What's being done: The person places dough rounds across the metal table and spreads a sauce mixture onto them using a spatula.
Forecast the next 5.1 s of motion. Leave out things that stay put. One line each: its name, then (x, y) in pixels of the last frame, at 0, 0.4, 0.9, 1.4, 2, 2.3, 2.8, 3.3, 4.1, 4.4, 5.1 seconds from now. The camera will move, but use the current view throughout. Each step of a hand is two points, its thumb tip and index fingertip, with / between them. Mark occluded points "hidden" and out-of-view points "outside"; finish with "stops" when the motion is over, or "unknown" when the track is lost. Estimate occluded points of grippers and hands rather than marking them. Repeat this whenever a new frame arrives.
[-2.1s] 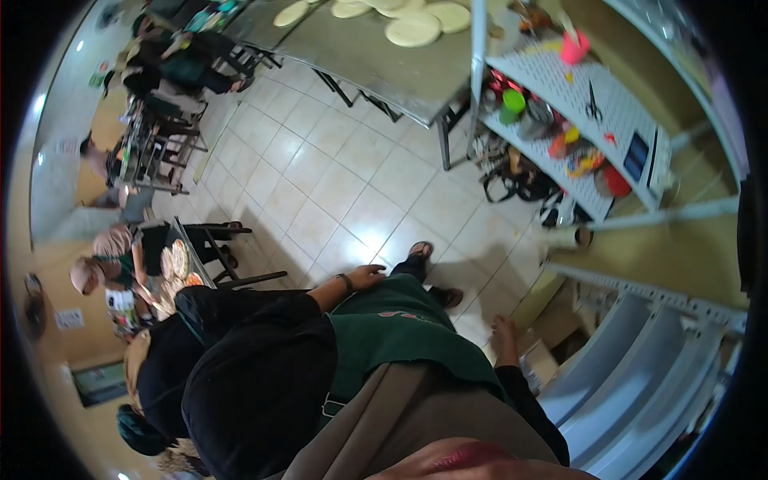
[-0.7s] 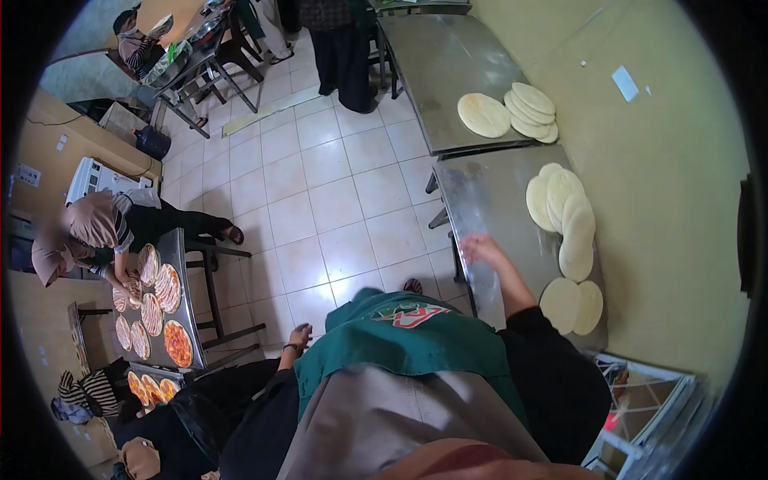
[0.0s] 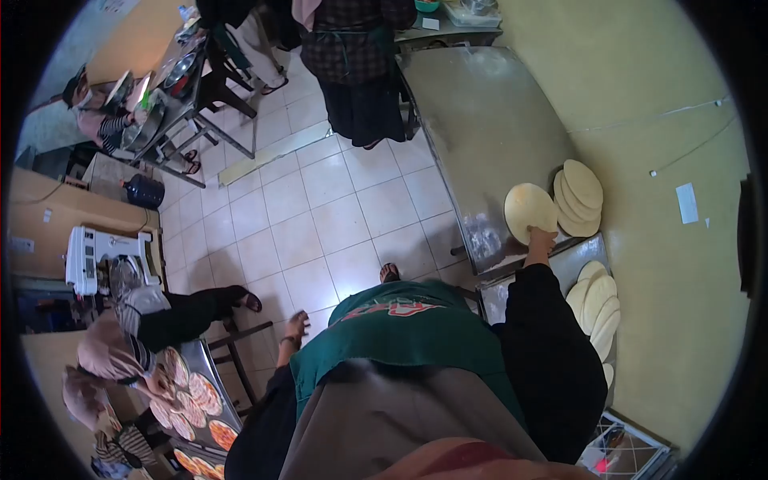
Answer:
round flat dough base: (530, 212) (496, 151) (496, 151) (495, 151) (456, 80) (458, 68) stops
round flat dough base: (583, 184) (583, 184) (582, 182) (542, 106) (507, 68) stops
round flat dough base: hidden hidden hidden (583, 143) (583, 143) (583, 188) (521, 133) (508, 119) (512, 134) (507, 128) (487, 116)
round flat dough base: hidden hidden hidden hidden hidden hidden (579, 174) (575, 188) (540, 111) stops
round flat dough base: hidden hidden hidden hidden hidden hidden hidden hidden (570, 218) (559, 215) (502, 210)
round flat dough base: hidden hidden hidden hidden hidden hidden hidden hidden (595, 177) (595, 177) (581, 207)
left hand: (307, 314)/(305, 308) (322, 224)/(320, 222) (427, 129)/(428, 119) (489, 126)/(494, 99) (446, 62)/(448, 43) (452, 54)/(451, 37) (491, 111)/(492, 103) (486, 119)/(487, 99) (494, 128)/(486, 110) (490, 117)/(484, 103) (469, 101)/(464, 91)
right hand: (529, 226)/(555, 231) (536, 183)/(535, 186) (588, 185)/(599, 210) (555, 95)/(567, 106) (574, 143)/(585, 145) (582, 196)/(583, 225) (539, 158)/(546, 169) (581, 194)/(591, 216) (577, 208)/(586, 232) (568, 209)/(575, 227) (576, 226)/(580, 242)

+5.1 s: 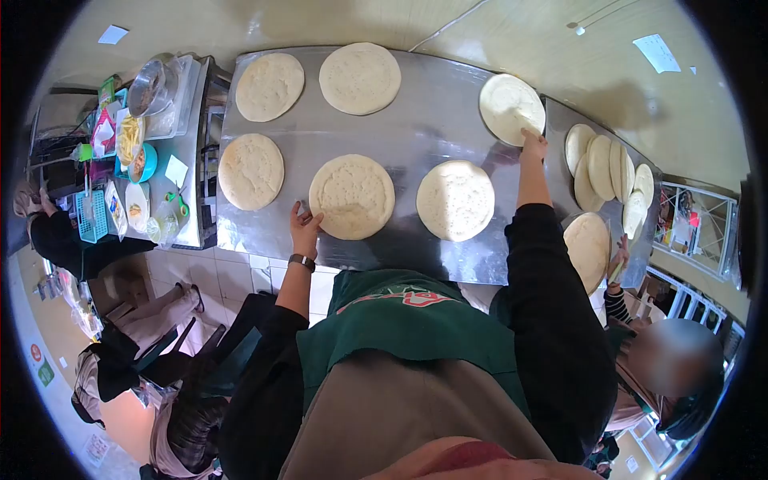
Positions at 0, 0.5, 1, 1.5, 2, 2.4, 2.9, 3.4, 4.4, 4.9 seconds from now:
round flat dough base: (455, 200) (458, 197) (467, 193) (467, 192) (464, 192) (430, 198) (431, 201) (431, 201) (431, 201) hidden
round flat dough base: (511, 109) (485, 102) (485, 102) (485, 102) (485, 102) (485, 102) (467, 96) (467, 98) (467, 98) hidden
left hand: (322, 215)/(299, 201) (315, 195)/(295, 180) (243, 204)/(223, 208) (250, 194)/(228, 199) (339, 208)/(315, 184) (398, 233)/(392, 203) (358, 230)/(348, 197) (353, 218)/(355, 185) (431, 333)/(440, 324) (466, 333)/(469, 331)
right hand: (524, 130)/(541, 136) (416, 228)/(412, 203) (427, 226)/(417, 202) (470, 225)/(480, 212) (552, 164)/(554, 161) (468, 183)/(476, 168) (481, 122)/(498, 117) (376, 246)/(374, 237) (421, 403)/(416, 403) (403, 411)/(403, 409)

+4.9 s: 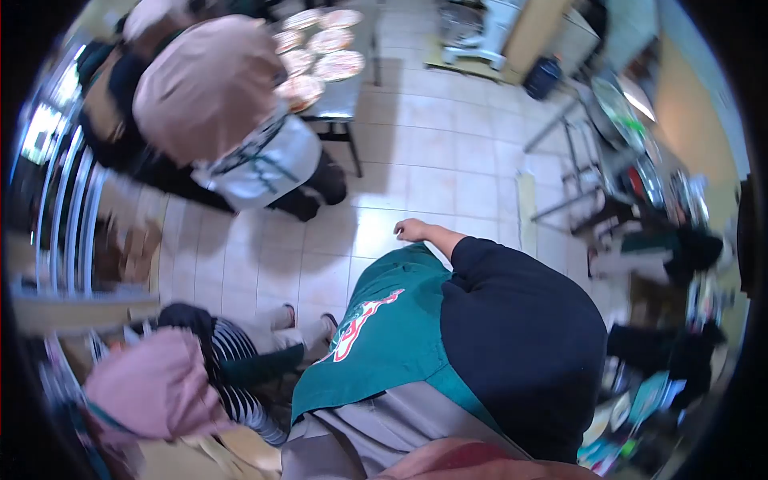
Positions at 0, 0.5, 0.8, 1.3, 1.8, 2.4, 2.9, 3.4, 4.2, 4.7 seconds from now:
green plastic spatula: hidden (625, 120) (625, 120) (625, 120) (625, 120) (625, 120) (623, 116) (625, 104) (582, 193) (548, 335)
left hand: (328, 347)/(323, 341) (323, 273)/(321, 267) (377, 302)/(377, 294) (426, 260)/(420, 254) (483, 208)/(474, 204) (525, 136)/(517, 134) (531, 220)/(521, 222) (553, 204)/(543, 205) (545, 327)/(536, 331) (563, 357)/(559, 359)
right hand: (397, 239)/(395, 233) (501, 329)/(502, 334) (494, 334)/(493, 336) (564, 261)/(563, 259) (621, 192)/(621, 190) (639, 126)/(637, 123) (627, 117)/(625, 115) (629, 107)/(630, 110) (588, 187)/(583, 195) (555, 326)/(554, 325)

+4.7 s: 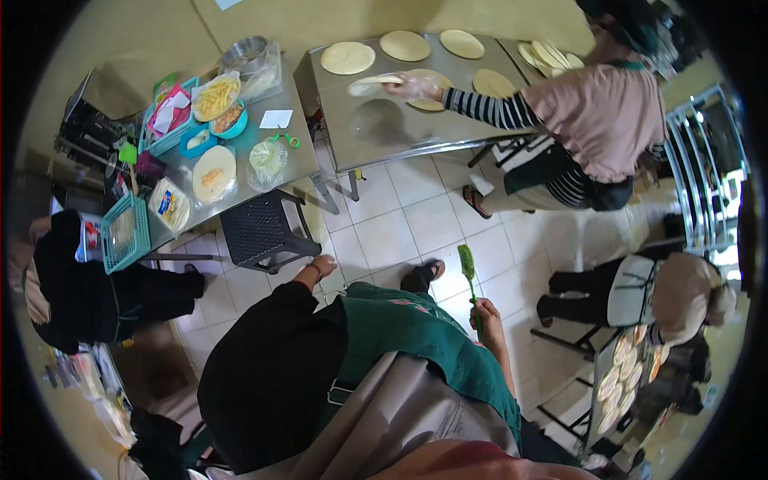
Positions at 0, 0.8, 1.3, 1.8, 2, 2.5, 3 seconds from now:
round flat dough base: (427, 89) (427, 89) (430, 84) (375, 103) (373, 104) (374, 102) hidden
green plastic spatula: (473, 289) (509, 176) (525, 203) (434, 124) (403, 117) (403, 123) (392, 118)
left hand: (339, 267)/(334, 261) (403, 130)/(401, 131) (416, 93)/(407, 99) (353, 123)/(330, 117) (349, 130)/(338, 137) (342, 126)/(360, 131) unknown
right hand: (479, 302)/(473, 302) (518, 186)/(515, 190) (530, 212)/(527, 217) (451, 130)/(438, 118) (419, 121)/(404, 111) (412, 124)/(406, 117) (402, 119)/(397, 119)

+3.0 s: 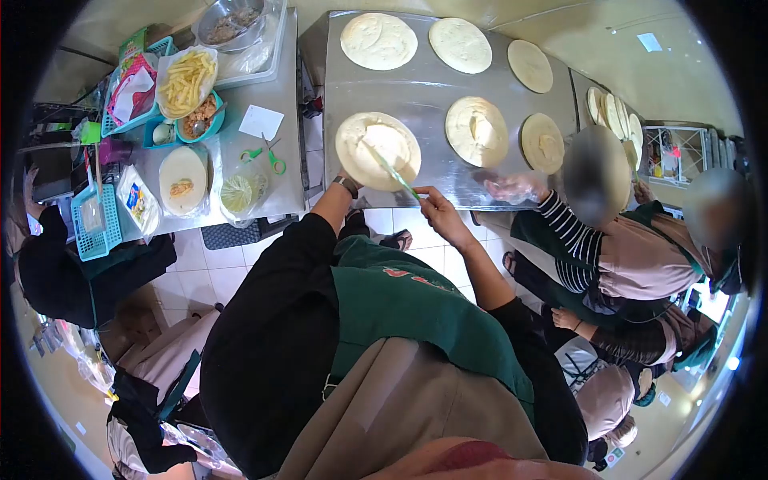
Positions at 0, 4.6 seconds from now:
right hand: (420, 202)/(414, 195) (440, 197)/(433, 184)

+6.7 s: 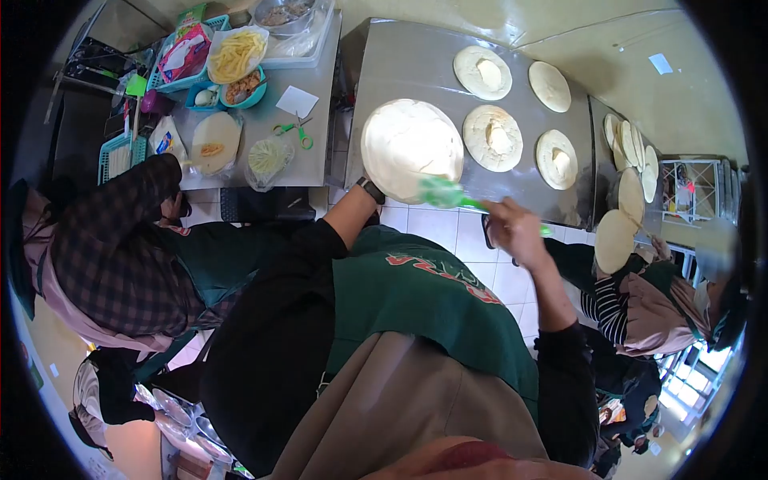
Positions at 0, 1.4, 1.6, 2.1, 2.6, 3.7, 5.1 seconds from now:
green plastic spatula: (479, 206) (497, 204) (478, 196) (452, 175) (531, 191) (539, 164) (480, 199)
left hand: (385, 136)/(414, 133) (406, 135)/(432, 135) (410, 131)/(437, 131) unknown
right hand: (495, 215)/(486, 202) (514, 216)/(509, 209) (495, 218)/(490, 211) (471, 185)/(464, 177) (545, 206)/(540, 191) (549, 174)/(547, 164) (485, 217)/(482, 209)

